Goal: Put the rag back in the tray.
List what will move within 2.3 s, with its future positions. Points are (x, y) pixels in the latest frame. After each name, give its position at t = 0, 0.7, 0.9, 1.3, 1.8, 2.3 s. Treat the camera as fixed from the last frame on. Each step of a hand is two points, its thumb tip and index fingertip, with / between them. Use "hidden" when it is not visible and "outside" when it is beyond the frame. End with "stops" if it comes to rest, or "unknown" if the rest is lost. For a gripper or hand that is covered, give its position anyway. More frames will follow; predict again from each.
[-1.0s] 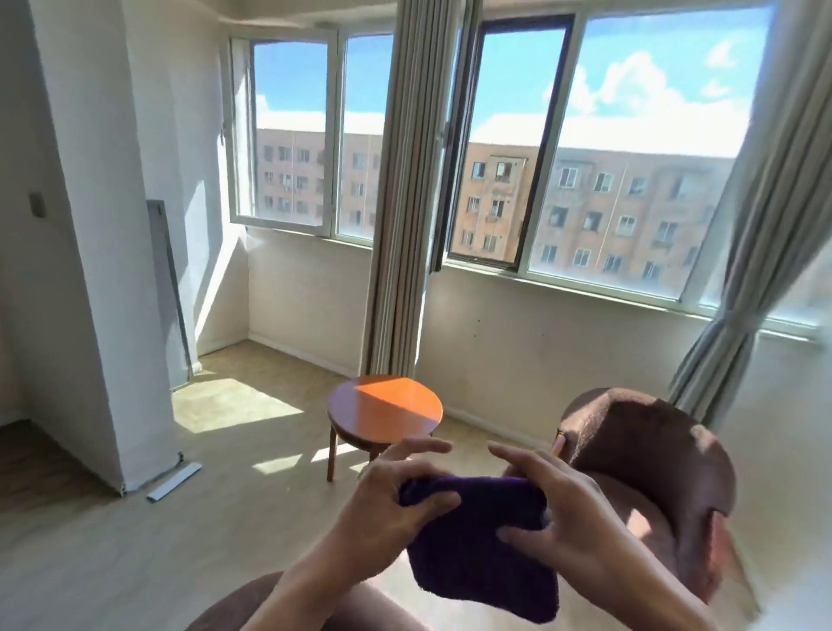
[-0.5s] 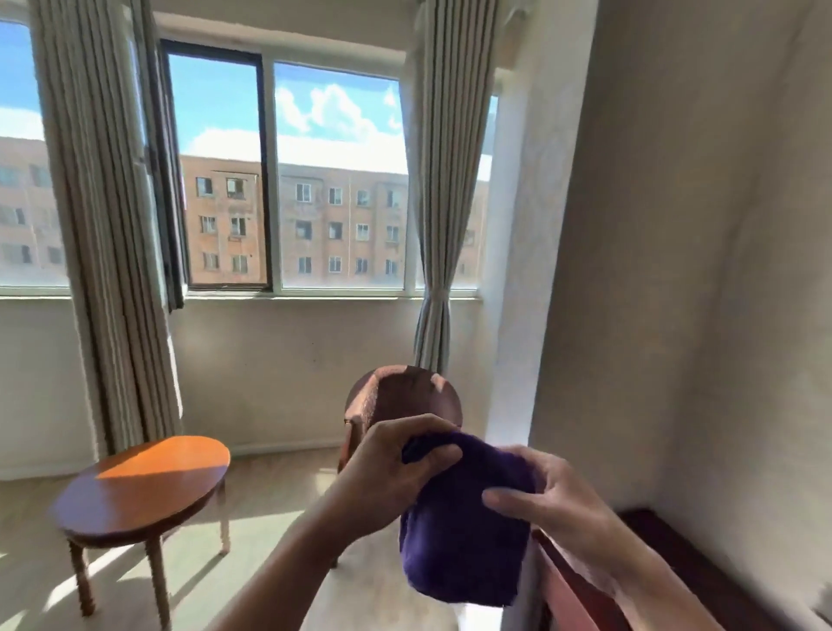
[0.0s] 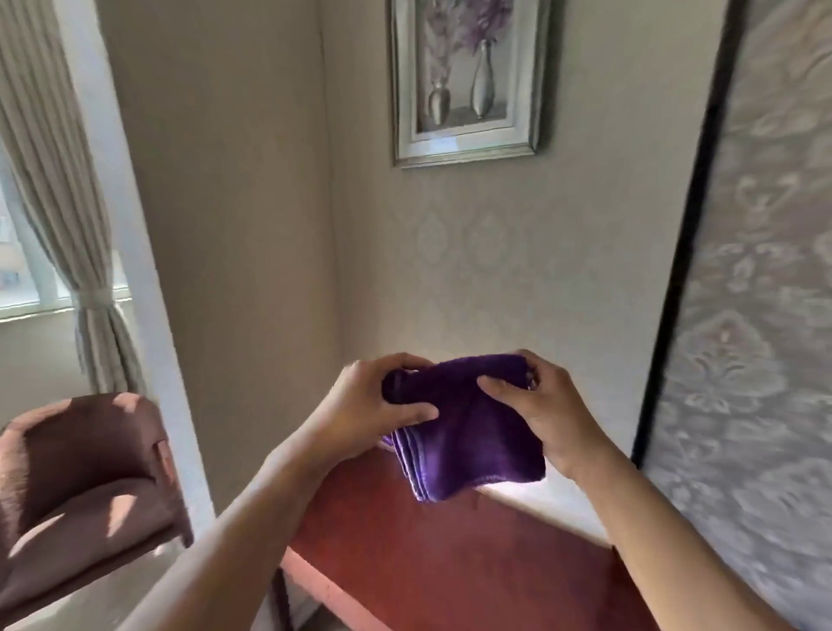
folded purple rag: (465, 427) outside outside outside outside outside
left hand: (436, 416)/(438, 377) outside outside outside outside outside
right hand: (477, 382)/(486, 377) outside outside outside outside outside

